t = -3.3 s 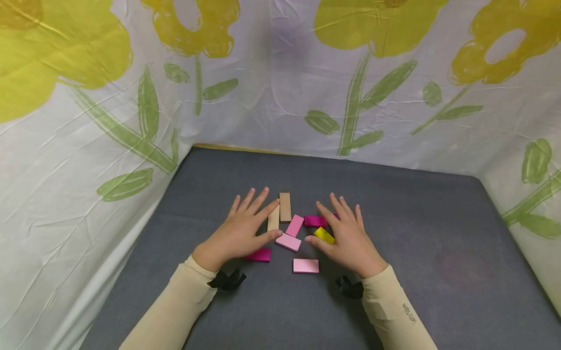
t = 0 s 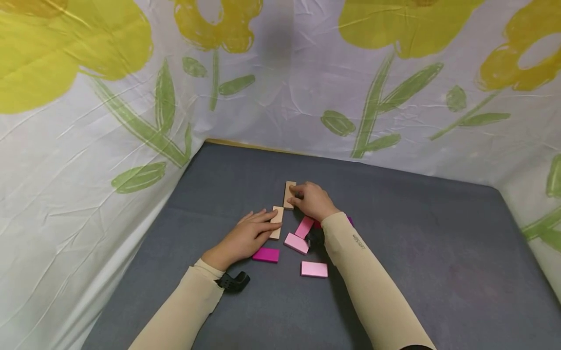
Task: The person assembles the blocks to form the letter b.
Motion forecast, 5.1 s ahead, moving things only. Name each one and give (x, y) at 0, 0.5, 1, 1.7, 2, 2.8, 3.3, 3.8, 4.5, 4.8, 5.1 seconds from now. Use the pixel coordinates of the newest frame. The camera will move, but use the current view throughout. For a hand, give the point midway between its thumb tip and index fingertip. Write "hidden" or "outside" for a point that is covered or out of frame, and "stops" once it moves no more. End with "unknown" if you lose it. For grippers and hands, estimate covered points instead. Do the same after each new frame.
right hand: (284, 193) (281, 191) (277, 191) (275, 193) (275, 193) (276, 215) (267, 250) (267, 260) (269, 272) stops

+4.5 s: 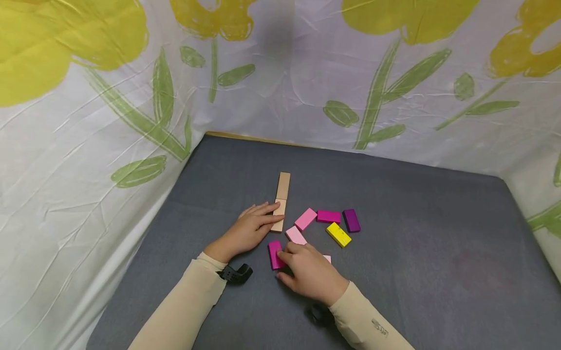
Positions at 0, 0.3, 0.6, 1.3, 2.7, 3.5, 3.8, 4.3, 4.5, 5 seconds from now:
magenta block: (276, 255) (275, 255) (274, 253) (274, 245) stops
light pink block: (296, 236) (296, 236) (296, 236) (296, 236) (296, 236) (293, 236) (294, 239) (293, 253) (290, 260) (279, 277)
right hand: (272, 265) (271, 264) (269, 262) (269, 254) (267, 251) (284, 241) (287, 246) (286, 262) (285, 268) (275, 285)

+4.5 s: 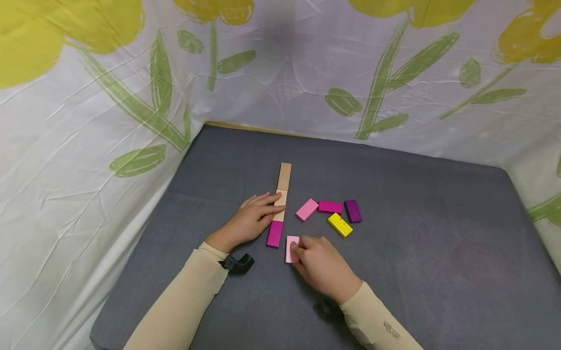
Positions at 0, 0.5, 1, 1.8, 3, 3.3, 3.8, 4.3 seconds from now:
light pink block: (292, 249) (281, 266) (269, 267) (269, 260) stops
right hand: (286, 258) (276, 275) (265, 275) (265, 268) (265, 266) (265, 266) (269, 260) (292, 227)

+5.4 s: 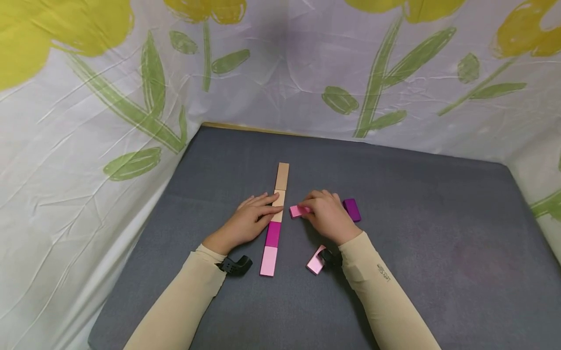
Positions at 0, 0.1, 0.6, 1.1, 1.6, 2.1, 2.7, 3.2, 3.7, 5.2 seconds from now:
light pink block: (317, 261) (317, 261) (317, 261) (317, 261) (317, 261) (317, 261) (317, 261) (318, 260) (316, 259) (287, 271)
right hand: (295, 210) (294, 210) (290, 210) (288, 211) (287, 211) (288, 209) (296, 226) (311, 254) (306, 255) (278, 272)

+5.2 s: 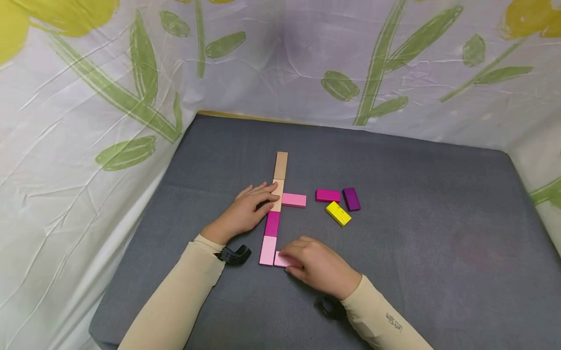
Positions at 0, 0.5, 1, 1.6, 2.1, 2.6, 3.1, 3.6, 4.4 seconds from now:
yellow block: (338, 213) (338, 213) (338, 213) (338, 213) (338, 213) (338, 213) (337, 212) (331, 211) (323, 208)
right hand: (278, 261) (277, 262) (277, 262) (276, 262) (277, 257) (305, 231) (327, 214) (324, 214) (316, 211)

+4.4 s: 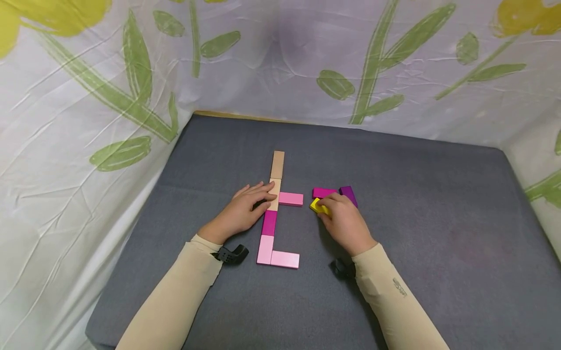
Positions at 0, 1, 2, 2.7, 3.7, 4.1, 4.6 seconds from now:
purple block: (348, 195) (348, 195) (348, 195) (346, 198) (347, 204) (345, 212) (339, 217)
right hand: (313, 210) (306, 207) (305, 208) (332, 197) (340, 209) (336, 218) (332, 224)

